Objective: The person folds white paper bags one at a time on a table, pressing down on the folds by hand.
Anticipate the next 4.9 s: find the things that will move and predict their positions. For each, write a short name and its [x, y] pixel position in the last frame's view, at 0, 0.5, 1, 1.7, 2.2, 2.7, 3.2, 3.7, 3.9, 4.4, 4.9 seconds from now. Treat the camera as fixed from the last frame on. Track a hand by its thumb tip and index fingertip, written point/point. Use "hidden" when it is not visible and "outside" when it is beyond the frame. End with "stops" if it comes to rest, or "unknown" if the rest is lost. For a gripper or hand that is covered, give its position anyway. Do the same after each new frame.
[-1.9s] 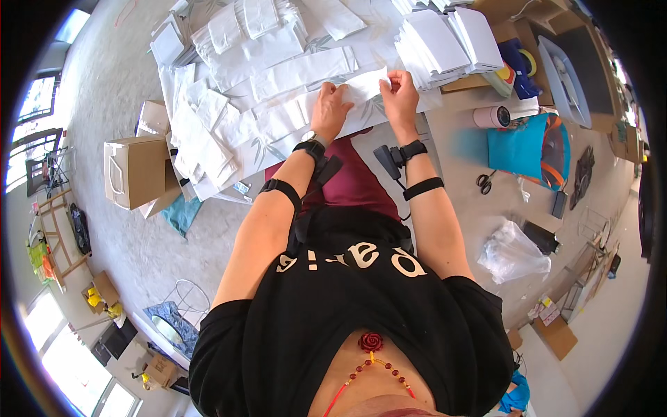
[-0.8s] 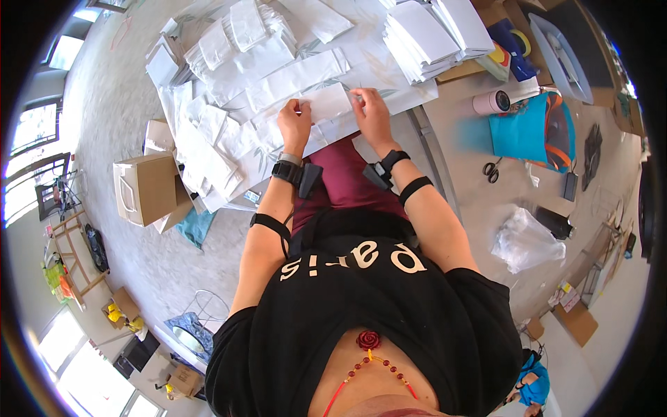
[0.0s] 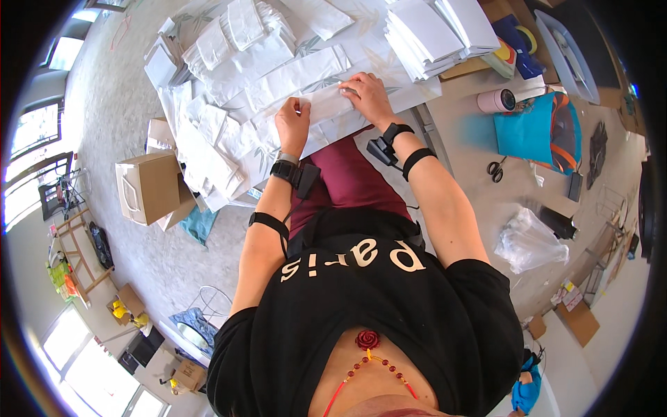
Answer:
white paper bag: [322, 105] [321, 106] [322, 104] [305, 112] [290, 118] [288, 124] [286, 122] [281, 113] [293, 100] [329, 97] [333, 100]
left hand: [307, 104]/[303, 106] [306, 106]/[297, 103] [306, 107]/[297, 101] [270, 130]/[256, 126] [271, 142]/[262, 147] [272, 115]/[264, 116] [258, 130]/[256, 132] [301, 116]/[257, 109] [295, 128]/[255, 123] [290, 130]/[281, 123] [292, 131]/[286, 124]
right hand: [343, 94]/[340, 87] [345, 102]/[340, 86] [347, 101]/[340, 86] [347, 100]/[340, 81] [317, 116]/[307, 105] [265, 117]/[284, 109] [295, 99]/[306, 99] [287, 94]/[293, 96] [315, 75]/[315, 75] [375, 70]/[376, 71] [389, 77]/[393, 74]

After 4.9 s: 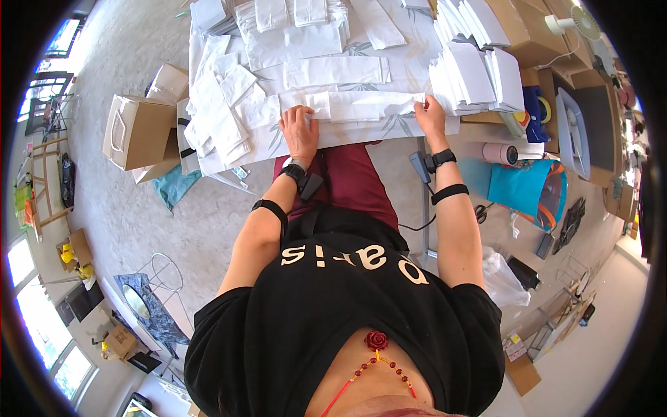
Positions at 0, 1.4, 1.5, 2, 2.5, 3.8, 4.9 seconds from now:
white paper bag: [360, 105] [354, 106] [349, 106] [353, 104] [339, 105] [360, 105] [359, 106]
left hand: [312, 120]/[310, 112] [314, 120]/[311, 112] [313, 120]/[311, 112] [311, 120]/[307, 112] [306, 111]/[305, 107] [350, 105]/[340, 97] [353, 133]/[343, 101]
right hand: [415, 102]/[418, 101] [400, 101]/[401, 90] [362, 103]/[360, 94] [336, 112]/[332, 100] [333, 117]/[330, 96] [374, 98]/[377, 95] [379, 106]/[382, 93]

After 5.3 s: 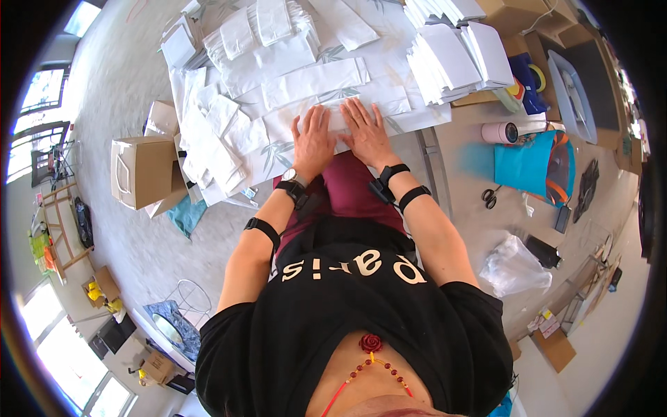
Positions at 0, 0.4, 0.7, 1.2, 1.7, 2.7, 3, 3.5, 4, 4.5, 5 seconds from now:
white paper bag: [338, 113] [380, 101] stops
white paper bag: [315, 81] [315, 81] [307, 83] [305, 82] [338, 73] [330, 76] [333, 73] [321, 64] [209, 85] [259, 128] [259, 144]
left hand: [333, 131]/[327, 111] [340, 83]/[338, 80] [340, 79]/[336, 79] [342, 80]/[338, 79] [340, 79]/[334, 78] [331, 80]/[329, 79] [336, 80]/[334, 79] [316, 72]/[317, 73] [225, 96]/[227, 92] [291, 124]/[289, 119] [292, 130]/[289, 127]

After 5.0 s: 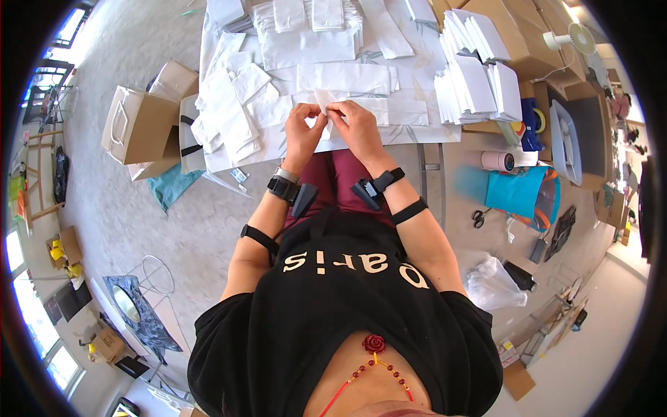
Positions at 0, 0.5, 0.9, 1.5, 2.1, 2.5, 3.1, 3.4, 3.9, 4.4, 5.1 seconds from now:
white paper bag: [323, 104] [322, 108] [319, 109] [333, 112] [337, 107] [343, 105] [344, 104] [342, 112] [337, 119] [338, 121] [335, 109]
left hand: [322, 114]/[319, 110] [321, 117]/[318, 111] [317, 115]/[316, 110] [318, 116]/[318, 113] [324, 112]/[326, 111] [333, 115]/[333, 110] [337, 117]/[335, 111] [324, 115]/[326, 112] [294, 128]/[284, 133] [299, 131]/[285, 126] [297, 112]/[282, 109]
right hand: [331, 113]/[332, 109] [327, 112]/[328, 108] [326, 111]/[327, 107] [350, 111]/[351, 108] [342, 114]/[347, 105] [349, 109]/[353, 107] [348, 110]/[350, 105] [356, 110]/[356, 106] [374, 118]/[372, 115] [376, 117]/[379, 116] [385, 111]/[389, 109]

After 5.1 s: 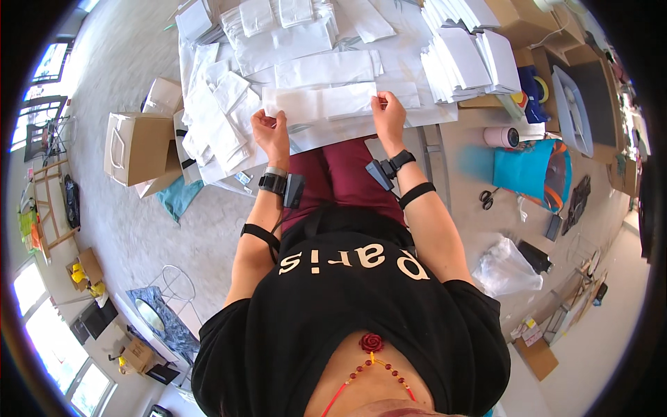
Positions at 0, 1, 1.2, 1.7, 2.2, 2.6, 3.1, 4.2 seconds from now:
white paper bag: [406, 95] [406, 95] [406, 95] [406, 95] [406, 95] [399, 95] [391, 86] [371, 99]
white paper bag: [320, 103] [318, 107] [319, 106] [318, 106] [321, 105] [321, 105] [320, 106] [300, 107]
left hand: [281, 112]/[266, 112] [282, 118]/[269, 117] [281, 117]/[269, 116] [282, 119]/[265, 114] [360, 103]/[362, 90] [369, 106]/[368, 90] [373, 109]/[371, 92] [332, 101]/[328, 106]
right hand: [373, 98]/[377, 95] [369, 102]/[378, 95] [369, 102]/[378, 96] [369, 103]/[378, 96] [405, 99]/[415, 95] [409, 100]/[416, 99] [393, 92]/[398, 88] [381, 99]/[383, 92]

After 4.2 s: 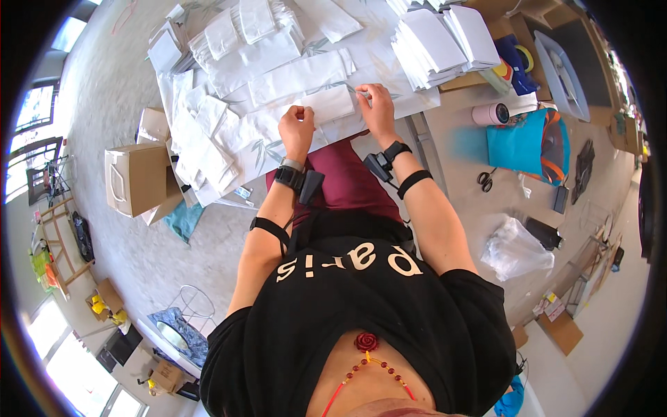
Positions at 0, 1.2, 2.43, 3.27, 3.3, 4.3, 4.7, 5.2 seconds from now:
white paper bag: [279, 119] [272, 122] [275, 120] [303, 96] [306, 96] [335, 102] [333, 102] [326, 106]
left hand: [308, 107]/[307, 113] [305, 110]/[300, 114] [256, 127]/[252, 129] [284, 130]/[261, 121] [285, 131]/[263, 121] [292, 131]/[287, 123] stops
right hand: [358, 96]/[358, 90] [348, 107]/[341, 89] [287, 118]/[293, 107] [341, 69]/[342, 69] [346, 68]/[348, 68] [393, 80]/[396, 76] [394, 81]/[395, 77] [367, 84]/[365, 72]

